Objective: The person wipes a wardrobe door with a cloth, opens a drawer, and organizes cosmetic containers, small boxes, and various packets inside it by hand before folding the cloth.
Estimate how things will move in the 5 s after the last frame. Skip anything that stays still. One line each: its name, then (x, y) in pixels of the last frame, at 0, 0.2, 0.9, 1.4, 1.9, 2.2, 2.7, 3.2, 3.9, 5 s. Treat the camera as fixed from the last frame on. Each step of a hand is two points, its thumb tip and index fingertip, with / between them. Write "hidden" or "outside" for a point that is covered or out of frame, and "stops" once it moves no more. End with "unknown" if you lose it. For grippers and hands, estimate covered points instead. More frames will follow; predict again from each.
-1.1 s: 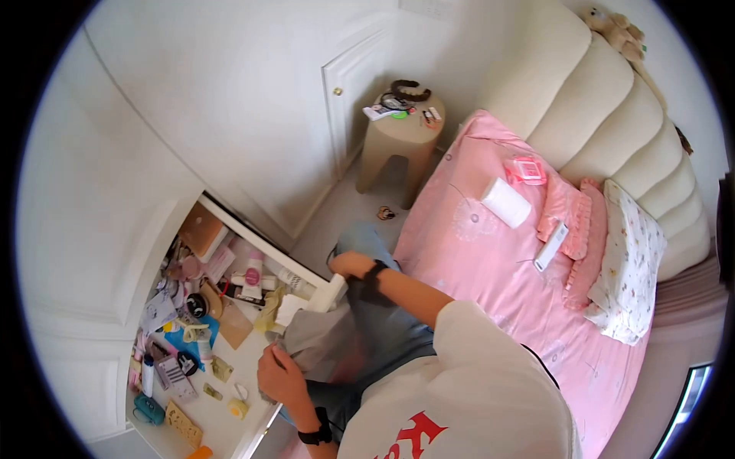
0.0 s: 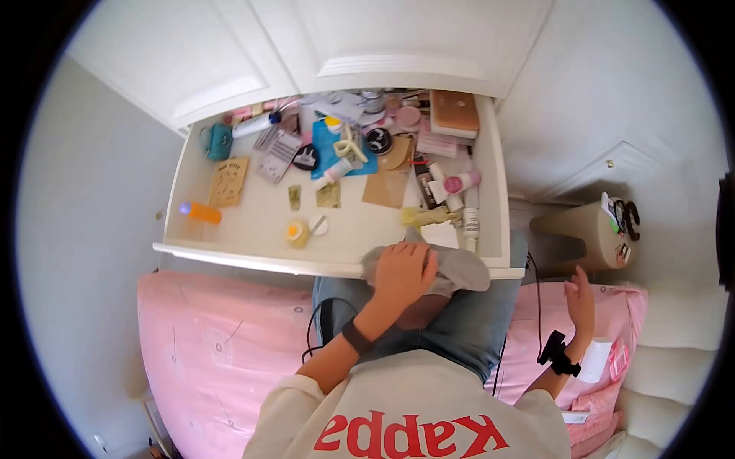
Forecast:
grey cleaning cloth: (442, 267) (435, 267) (281, 248) (304, 250) (426, 261) (425, 255) (285, 251) (283, 246) (339, 249) (267, 275)
left hand: (432, 257)/(427, 251) (423, 272)/(421, 254) (286, 266)/(285, 251) (316, 266)/(311, 251) (460, 278)/(456, 254) (446, 288)/(447, 260) (297, 268)/(295, 253) (289, 265)/(291, 253) (350, 282)/(346, 267) (297, 296)/(294, 288)
right hand: (567, 287)/(579, 267) (507, 283)/(519, 237) (302, 272)/(289, 241) (331, 274)/(319, 244) (458, 275)/(451, 241) (451, 277)/(444, 245) (317, 275)/(303, 240) (310, 270)/(296, 240) (361, 282)/(346, 257) (304, 295)/(294, 289)

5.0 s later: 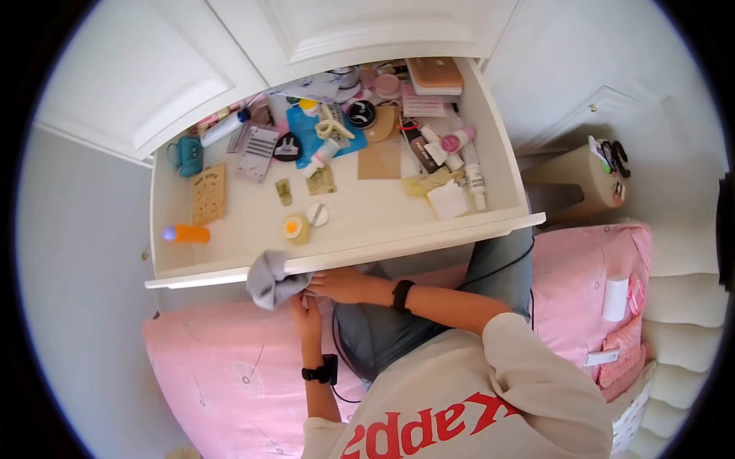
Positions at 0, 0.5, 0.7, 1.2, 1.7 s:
grey cleaning cloth: (273, 281) (299, 291) (312, 286) (374, 281) (358, 249)
left hand: (310, 297)/(305, 289) (333, 286)/(325, 279) (339, 282)/(334, 273) (366, 261)/(365, 255) (412, 227)/(410, 217)
right hand: (320, 293)/(307, 289) (343, 280)/(327, 274) (356, 274)/(338, 264) (420, 283)/(391, 260) (432, 242)/(432, 204)

